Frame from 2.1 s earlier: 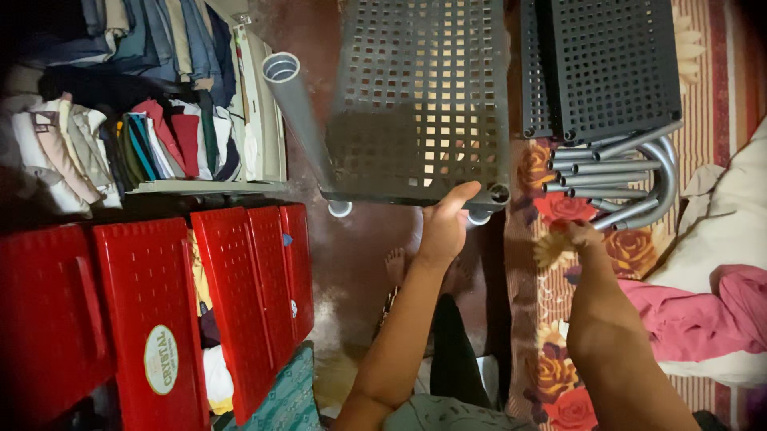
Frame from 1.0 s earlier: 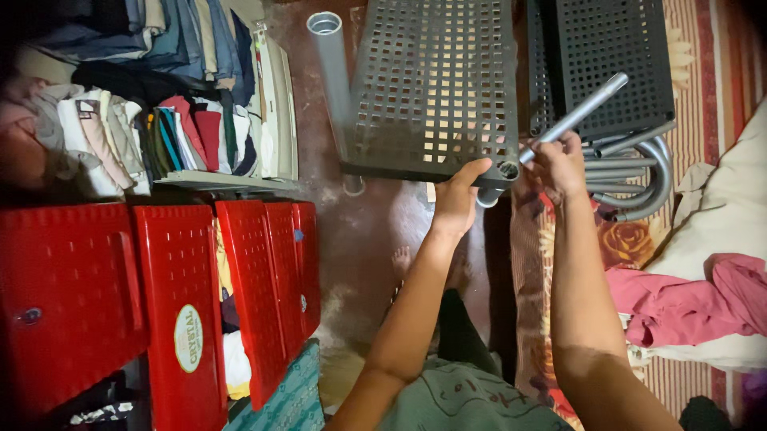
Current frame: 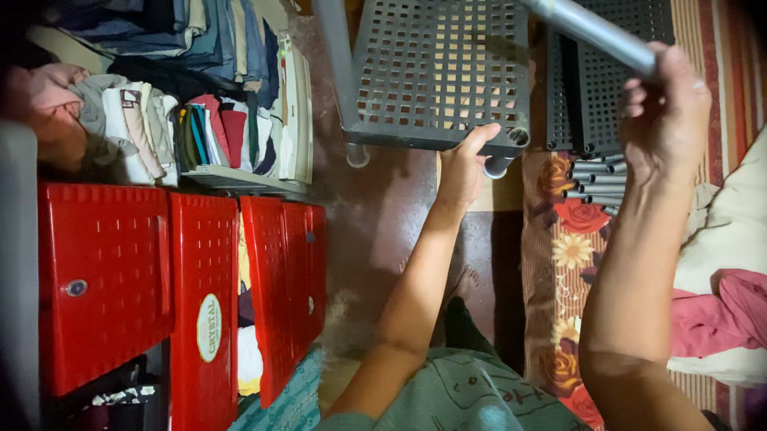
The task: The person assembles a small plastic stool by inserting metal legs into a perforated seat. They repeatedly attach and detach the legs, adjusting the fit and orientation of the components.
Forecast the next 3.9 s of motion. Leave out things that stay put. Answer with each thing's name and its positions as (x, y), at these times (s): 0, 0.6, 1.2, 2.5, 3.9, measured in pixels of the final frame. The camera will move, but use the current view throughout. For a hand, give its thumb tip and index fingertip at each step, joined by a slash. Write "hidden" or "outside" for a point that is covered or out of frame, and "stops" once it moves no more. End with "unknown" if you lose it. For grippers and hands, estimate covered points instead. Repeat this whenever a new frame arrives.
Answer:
gray perforated plastic shelf with legs: (441, 54) (429, 60) (419, 56) (413, 55) (404, 65)
straight gray metal tube: (605, 38) (589, 79) (551, 55) (520, 58) (524, 73)
left hand: (492, 127)/(486, 109) (485, 132)/(479, 112) (478, 112)/(472, 100) (472, 99)/(460, 83) (466, 114)/(460, 101)
right hand: (681, 52)/(656, 54) (699, 15)/(639, 26) outside/(578, 17) outside/(554, 20) outside/(546, 37)

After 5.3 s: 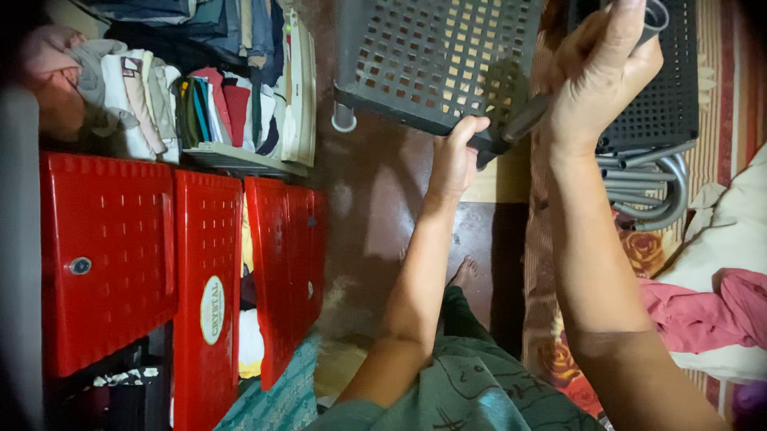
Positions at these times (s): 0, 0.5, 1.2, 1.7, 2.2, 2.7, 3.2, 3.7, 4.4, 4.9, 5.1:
gray perforated plastic shelf with legs: (443, 54) (448, 57) (438, 60) (447, 60) (452, 78) (487, 99) (490, 95) (484, 95) (484, 86) stops
straight gray metal tube: (573, 78) (557, 77) (546, 59) (536, 72) (537, 144) (557, 239) (540, 224) (577, 238) (557, 236) (534, 234) (527, 241)
left hand: (480, 122)/(478, 94) (480, 127)/(475, 101) (466, 122)/(462, 98) (472, 133)/(469, 107) (480, 171)/(476, 150) (426, 203)/(428, 196) (420, 220)/(411, 214) (439, 75)/(435, 78) (438, 78)/(440, 82) (423, 66)/(428, 74) (430, 73)/(438, 92)
right hand: (638, 2)/(589, 56) (575, 13)/(560, 43) (514, 44)/(519, 85) (583, 35)/(528, 61) (510, 87)/(500, 69) (532, 142)/(529, 111) (531, 132)/(534, 95) (534, 138)/(528, 101) (528, 137)/(523, 106) (518, 141)/(514, 111) (519, 95)/(561, 54)

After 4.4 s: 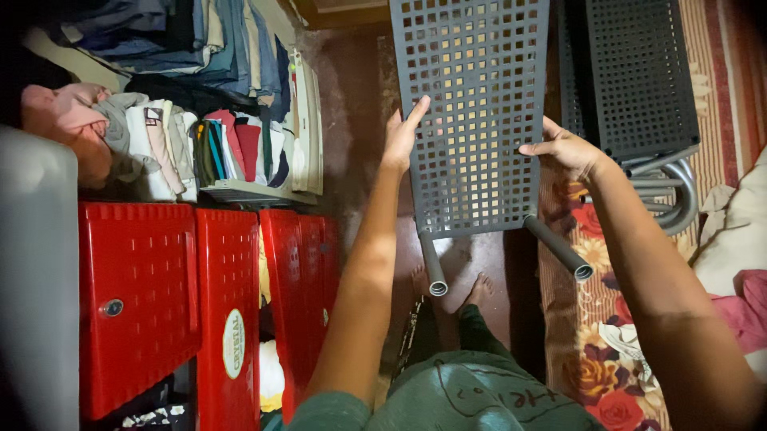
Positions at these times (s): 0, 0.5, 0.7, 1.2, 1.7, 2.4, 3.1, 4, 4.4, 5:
gray perforated plastic shelf with legs: (472, 102) (465, 98) (469, 100) (480, 94) (478, 93) (485, 118) (470, 129) (460, 118) (458, 118) (433, 127)
straight gray metal tube: (557, 245) (534, 244) (527, 252) (541, 257) (522, 273) (542, 297) (692, 210) (635, 28) (635, 30) (592, 22)
left hand: (426, 98)/(429, 101) (411, 87)/(417, 94) (419, 93)/(428, 110) (426, 83)/(433, 107) (473, 77)/(436, 36) (442, 111)/(448, 117) (457, 189)/(468, 169) (439, 172)/(438, 162) (438, 172)/(436, 162) (422, 179)/(420, 165)
right hand: (520, 148)/(513, 119) (511, 152)/(505, 122) (507, 108)/(546, 67) (534, 44)/(581, 16) (560, 32)/(528, 63) (554, 96)/(532, 121) (516, 75)/(525, 74) (467, 148)/(471, 118) (468, 150)/(470, 119) (590, 31)/(580, 27)

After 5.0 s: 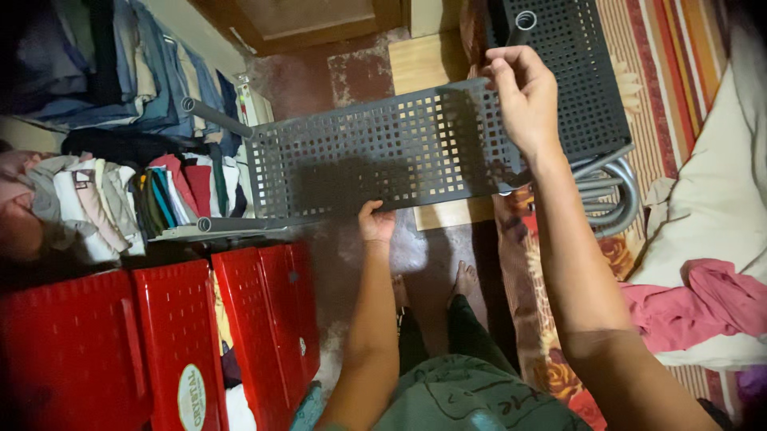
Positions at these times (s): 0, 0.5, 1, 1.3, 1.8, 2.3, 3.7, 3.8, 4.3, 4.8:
gray perforated plastic shelf with legs: (383, 152) (386, 153) (392, 157) (390, 159) (379, 174) (375, 177) (373, 180) (375, 179) (384, 179) (387, 176)
straight gray metal tube: (515, 41) (514, 50) (514, 59) (507, 66) (487, 84) (483, 92) (486, 96) (487, 98) (501, 100) (500, 95)
dark perforated plastic shelf panel: (573, 66) (573, 66) (573, 66) (573, 66) (554, 71) (552, 71) (555, 63) (554, 64) (573, 58) (627, 39)
left hand: (379, 203)/(376, 190) (382, 200)/(378, 186) (386, 202)/(384, 188) (381, 207)/(379, 193) (371, 221)/(369, 205) (368, 224)/(364, 208) (367, 223)/(364, 210) (367, 223)/(365, 210) (374, 222)/(370, 209) (376, 220)/(373, 206)
right hand: (493, 62)/(485, 58) (565, 46)/(551, 47) (549, 99)/(545, 101) (548, 142)/(543, 147) (553, 147)/(536, 156) (575, 142)/(547, 136) (577, 127)/(568, 119) (585, 123)/(573, 118) (622, 107)/(614, 100) (648, 92)/(641, 82)

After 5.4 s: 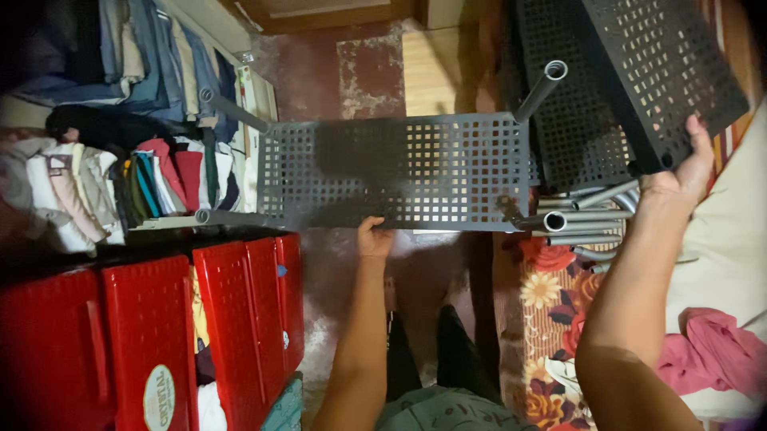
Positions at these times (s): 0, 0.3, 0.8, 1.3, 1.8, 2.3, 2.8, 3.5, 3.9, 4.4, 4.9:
gray perforated plastic shelf with legs: (395, 174) (397, 158) (401, 119) (397, 110) (402, 108) (402, 118) (399, 127) (400, 119) stops
straight gray metal tube: (537, 95) (546, 86) (543, 68) hidden hidden hidden hidden hidden hidden hidden hidden
dark perforated plastic shelf panel: (653, 60) (650, 36) outside (461, 6) (460, 1) (460, 21) (443, 31) (507, 19) (443, 37) (454, 26) (459, 23)
left hand: (379, 219)/(379, 204) (387, 200)/(385, 193) (405, 154)/(401, 143) (407, 142)/(404, 131) (408, 142)/(404, 130) (399, 157)/(401, 141) (394, 164)/(392, 148) (391, 157)/(388, 139) (386, 149)/(382, 132) (391, 146)/(384, 130) (393, 148)/(388, 132)
right hand: (691, 121)/(686, 103) (711, 97)/(705, 75) (699, 44)/(677, 24) (675, 45)/(650, 28) (658, 39)/(632, 24) (673, 25)/(644, 9) (682, 14)/outside (675, 29)/(643, 15) (667, 36)/(634, 29) (658, 37)/(629, 30) (656, 35)/(626, 29)

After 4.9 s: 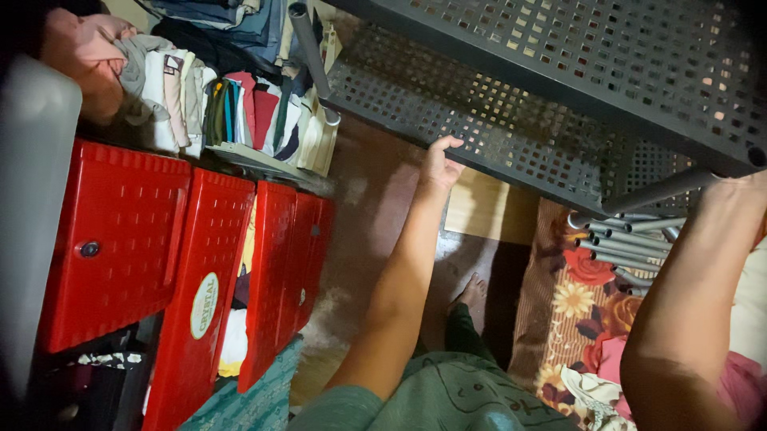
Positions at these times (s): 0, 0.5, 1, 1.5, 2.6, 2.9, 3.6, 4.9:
gray perforated plastic shelf with legs: (470, 114) (467, 111) (463, 92) (464, 91) (455, 111) (455, 125) (451, 138) hidden
dark perforated plastic shelf panel: (563, 36) (591, 40) (601, 43) (602, 42) (531, 53) (512, 59) (488, 67) (424, 114)
left hand: (458, 142)/(455, 127) (454, 142)/(453, 126) (450, 123)/(450, 109) (452, 126)/(448, 111) (447, 138)/(447, 128) (447, 142)/(444, 135) (439, 145)/(437, 143) (401, 157)/(405, 144)
right hand: (752, 78)/(723, 69) (751, 84)/(719, 74) (744, 89)/(711, 80) (742, 92)/(708, 82) (742, 87)/(705, 78) (740, 77)/(702, 69) (717, 48)/(678, 42) (621, 156)/(595, 138)

